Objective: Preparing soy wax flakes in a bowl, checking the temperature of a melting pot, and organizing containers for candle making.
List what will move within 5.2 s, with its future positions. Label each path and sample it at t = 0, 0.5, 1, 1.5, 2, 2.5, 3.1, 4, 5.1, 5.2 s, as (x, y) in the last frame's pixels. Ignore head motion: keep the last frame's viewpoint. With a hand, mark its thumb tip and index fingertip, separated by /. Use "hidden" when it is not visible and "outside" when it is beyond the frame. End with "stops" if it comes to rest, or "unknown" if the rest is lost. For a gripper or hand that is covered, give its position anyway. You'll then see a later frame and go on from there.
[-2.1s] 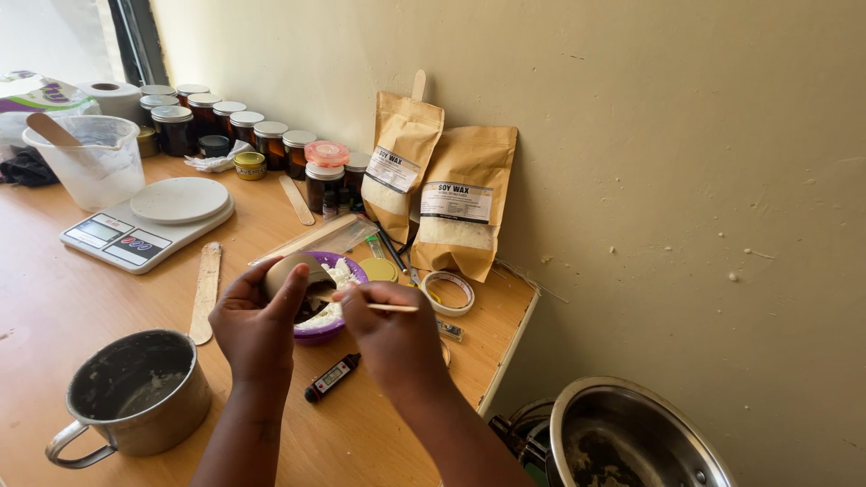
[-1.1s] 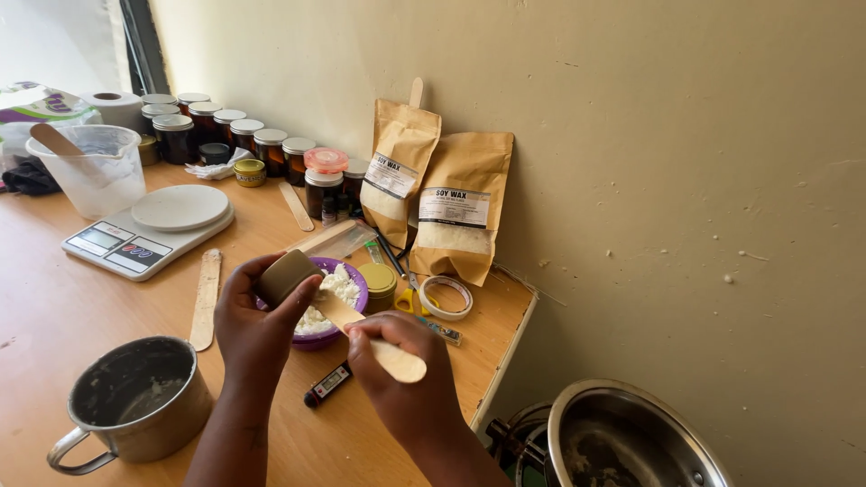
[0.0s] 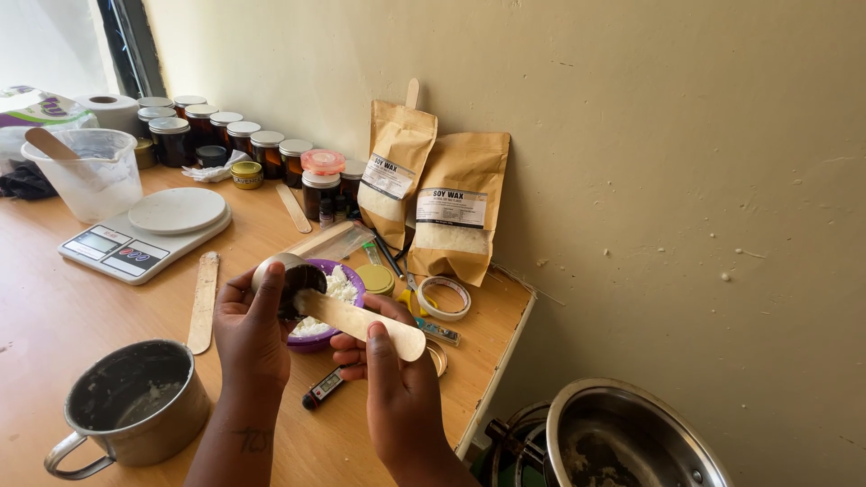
small bronze metal tin: (291, 283) (300, 281) (306, 289) (305, 291) (288, 285) (292, 287) (277, 295) (275, 283) (297, 294) (299, 277)
wide wooden craft stick: (360, 322) (348, 325) (363, 314) (375, 309) (360, 316) (346, 322) (305, 327) (307, 320) (324, 327) (330, 317)
left hand: (275, 265)/(266, 270) (289, 270)/(283, 258) (297, 278)/(286, 263) (295, 275)/(283, 266) (273, 268)/(271, 260) (280, 267)/(276, 258) (225, 270)/(257, 271) (228, 266)/(253, 272) (262, 265)/(275, 283) (263, 266)/(279, 270)
right hand: (377, 326)/(362, 300) (320, 323)/(339, 331) (349, 293)/(348, 323) (397, 298)/(383, 307) (398, 299)/(354, 313) (365, 333)/(345, 308) (355, 349)/(320, 322) (332, 358)/(338, 325) (332, 365)/(340, 337) (340, 348)/(349, 318)

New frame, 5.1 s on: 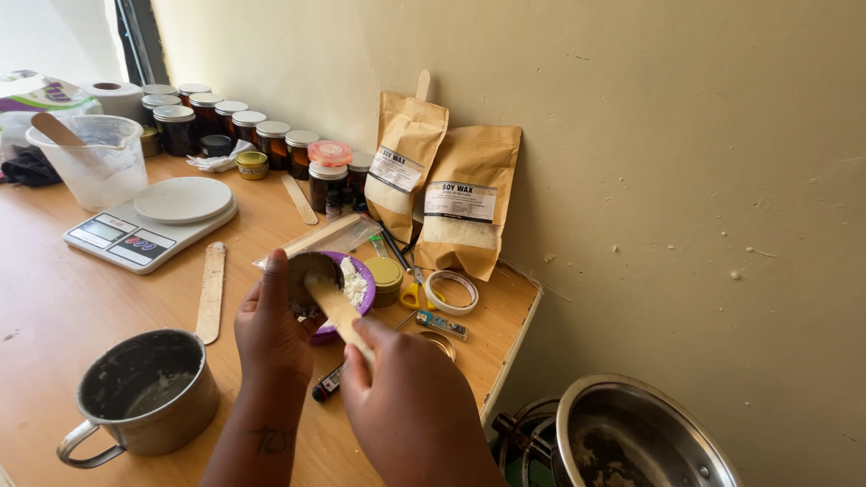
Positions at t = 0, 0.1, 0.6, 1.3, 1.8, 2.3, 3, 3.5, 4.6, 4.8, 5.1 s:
small bronze metal tin: (311, 283) (314, 266) (281, 278) (308, 287) (301, 289) (304, 290) (311, 293) (305, 291) (323, 287) (320, 293) (328, 292)
wide wooden craft stick: (342, 317) (349, 306) (346, 310) (336, 334) (327, 336) (325, 341) (360, 305) (361, 303) (367, 341) (378, 312) (376, 340)
left hand: (277, 253)/(289, 271) (278, 255)/(293, 259) (236, 253)/(279, 247) (280, 255)/(299, 263) (277, 261)/(282, 267) (272, 258)/(288, 264) (289, 253)/(297, 268) (290, 258)/(295, 279) (309, 263)/(306, 291) (306, 261)/(311, 281) (315, 266)/(319, 288)
right hand: (351, 354)/(357, 327) (360, 337)/(367, 307) (355, 350)/(363, 309) (348, 377)/(354, 344) (340, 376)/(346, 347) (335, 373)/(343, 347) (420, 368)/(375, 303) (418, 369)/(377, 302) (401, 368)/(384, 331) (432, 382)/(394, 310) (429, 396)/(396, 332)

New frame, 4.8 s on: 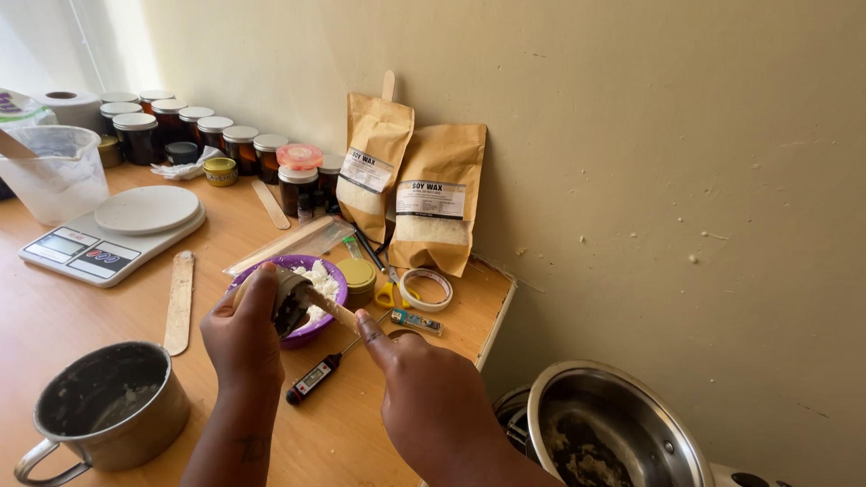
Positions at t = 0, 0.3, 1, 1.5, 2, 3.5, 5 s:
wide wooden craft stick: (345, 317) (345, 344) (334, 349) (336, 338) (338, 314) (322, 326) (329, 358)
left hand: (271, 269)/(277, 289) (281, 273)/(285, 295) (279, 273)/(277, 307) (283, 274)/(291, 285) (263, 269)/(274, 292) (276, 274)/(299, 276) (263, 269)/(274, 276)
right hand: (402, 382)/(361, 313) (400, 397)/(366, 335) (393, 400)/(357, 336) (390, 410)/(356, 334) (397, 369)/(354, 303) (390, 390)/(347, 316) (359, 378)/(342, 347)

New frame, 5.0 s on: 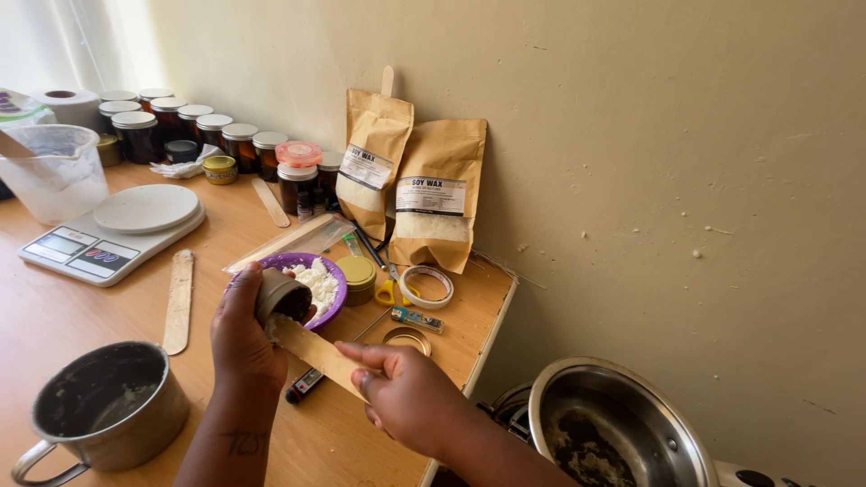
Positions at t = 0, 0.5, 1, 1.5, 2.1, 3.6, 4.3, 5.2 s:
small bronze metal tin: (283, 299) (289, 301) (282, 288) (222, 279) (225, 283) (235, 282) (257, 266) (654, 461)
wide wooden craft stick: (325, 356) (320, 358) (324, 354) (342, 318) (356, 347) (329, 320) (309, 324) (309, 324)
left hand: (258, 266)/(269, 273) (267, 267)/(281, 276) (235, 263)/(264, 254) (210, 270)/(195, 268) (208, 276)/(196, 276) (189, 269)/(204, 264) (210, 269)/(235, 258) (485, 403)/(506, 390)
right hand: (355, 376)/(339, 344) (350, 388)/(334, 352) (354, 376)/(316, 351) (381, 372)/(362, 323) (401, 401)/(372, 351) (377, 356)/(353, 337) (369, 402)/(401, 359) (623, 470)/(605, 449)

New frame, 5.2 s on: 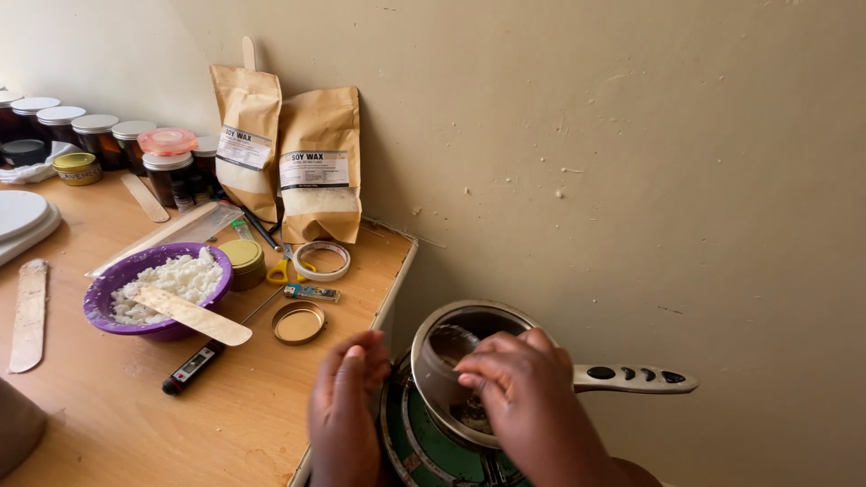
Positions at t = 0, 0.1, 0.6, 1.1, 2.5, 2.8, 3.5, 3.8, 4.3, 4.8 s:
small bronze metal tin: (449, 357) (467, 353) (474, 348) (477, 398) stops
small gold metal tin: (242, 268) (242, 268) (242, 268) (242, 268) (266, 256) (242, 299) (207, 330) (214, 320) (307, 314) (501, 355)
gold tin lid: (238, 253) (238, 253) (238, 253) (238, 253) (274, 239) (266, 275) (339, 258) (299, 290) (238, 341) (238, 341)
left hand: (352, 351)/(377, 337) (334, 348)/(358, 341) (301, 330)/(320, 378) (210, 308)/(258, 346) (203, 311)/(217, 289) (218, 305)/(203, 278) (145, 313)/(198, 302) (146, 306)/(215, 263) (256, 313)/(316, 285) (252, 315)/(334, 290)
right hand: (474, 383)/(458, 368) (493, 370)/(477, 361) (479, 358)/(476, 370) (353, 317)/(356, 306) (245, 254)/(273, 227) (211, 261)/(265, 292) (319, 217)/(325, 257) (268, 286)/(253, 309) (311, 342)/(310, 328) (505, 365)/(502, 356)

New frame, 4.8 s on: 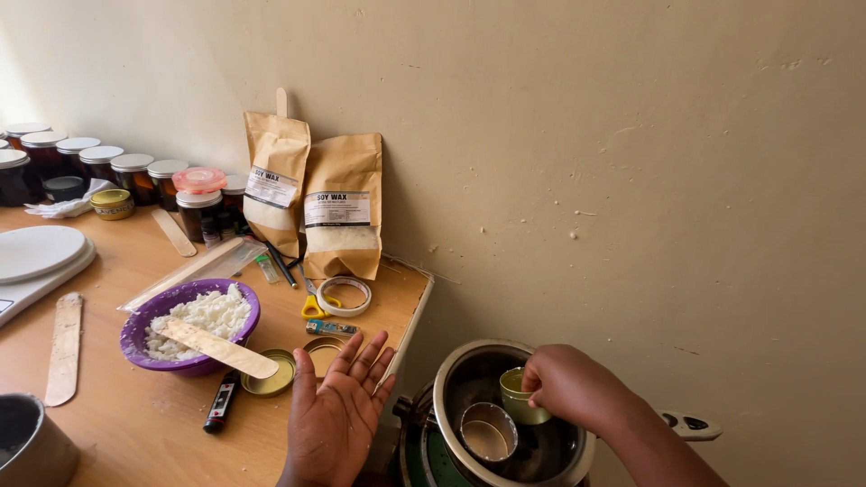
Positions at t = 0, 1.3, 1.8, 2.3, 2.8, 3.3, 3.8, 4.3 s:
small gold metal tin: (525, 394) (473, 385) stops
left hand: (293, 353)/(366, 328) (300, 345)/(293, 343) (268, 341)/(281, 330) (230, 371)/(170, 341) (172, 425)/(157, 416) (171, 415)/(171, 407) (169, 407)/(173, 405) (165, 408)/(173, 406)
right hand: (529, 404)/(526, 396) (320, 338)/(329, 352) (318, 316)/(308, 311) (267, 389)/(311, 332) (292, 373)/(307, 330) (289, 375)/(305, 333) (301, 378)/(306, 335) (300, 377)/(306, 334)

